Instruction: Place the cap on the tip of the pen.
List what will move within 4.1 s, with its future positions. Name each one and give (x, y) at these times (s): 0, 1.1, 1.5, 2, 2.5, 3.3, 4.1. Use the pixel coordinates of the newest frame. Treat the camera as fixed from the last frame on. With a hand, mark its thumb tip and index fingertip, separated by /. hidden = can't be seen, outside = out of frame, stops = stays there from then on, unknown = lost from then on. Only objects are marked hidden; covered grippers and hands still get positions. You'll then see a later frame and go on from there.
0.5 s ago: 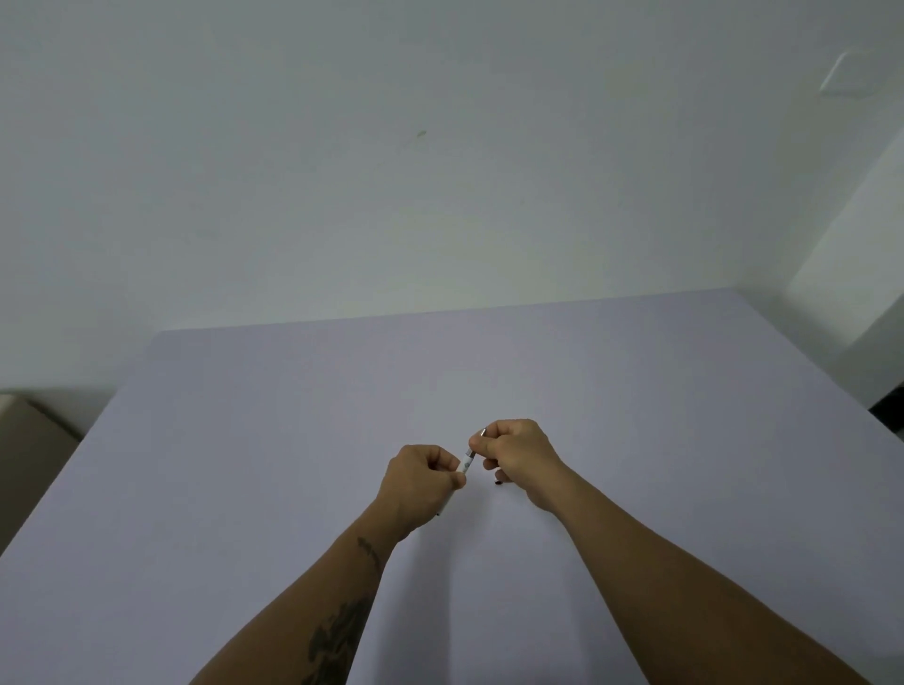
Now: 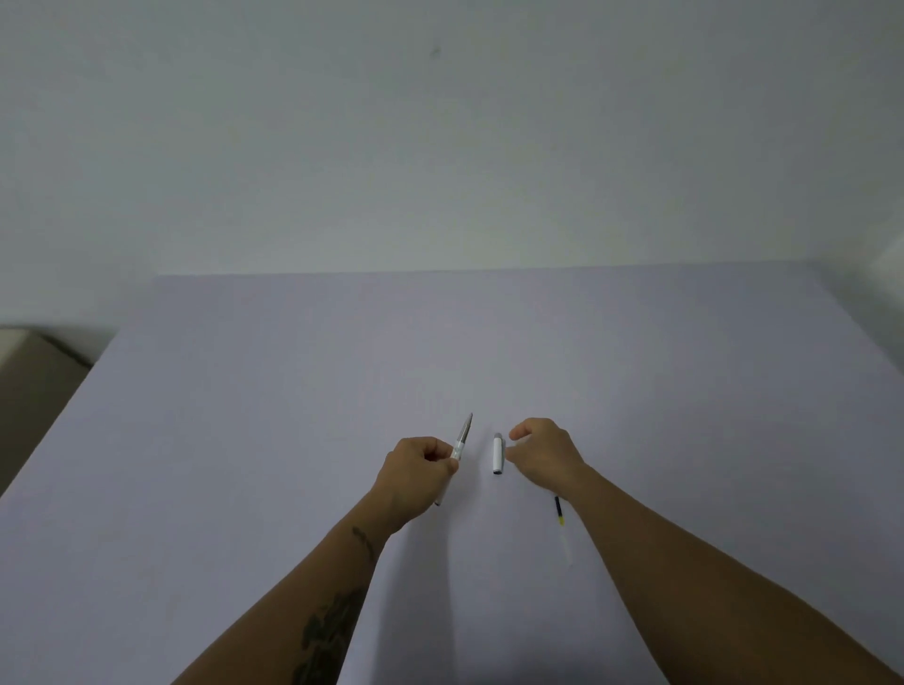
white pen with silver tip: (455, 458) (440, 471) (431, 478) (458, 479) (494, 457) (508, 515) (506, 534)
white pen cap: (497, 453) (473, 415) (458, 425) (483, 423) (513, 394) (506, 462) (503, 484)
left hand: (452, 459)/(457, 466) (438, 487)/(438, 480) (429, 488)/(431, 483) (461, 488)/(458, 482) (492, 472)/(489, 453) (459, 531)/(447, 470) (455, 561)/(438, 484)
right hand: (511, 448)/(512, 439) (480, 418)/(479, 397) (460, 433)/(459, 411) (477, 447)/(485, 413) (503, 426)/(499, 426) (509, 493)/(507, 486) (504, 511)/(509, 492)

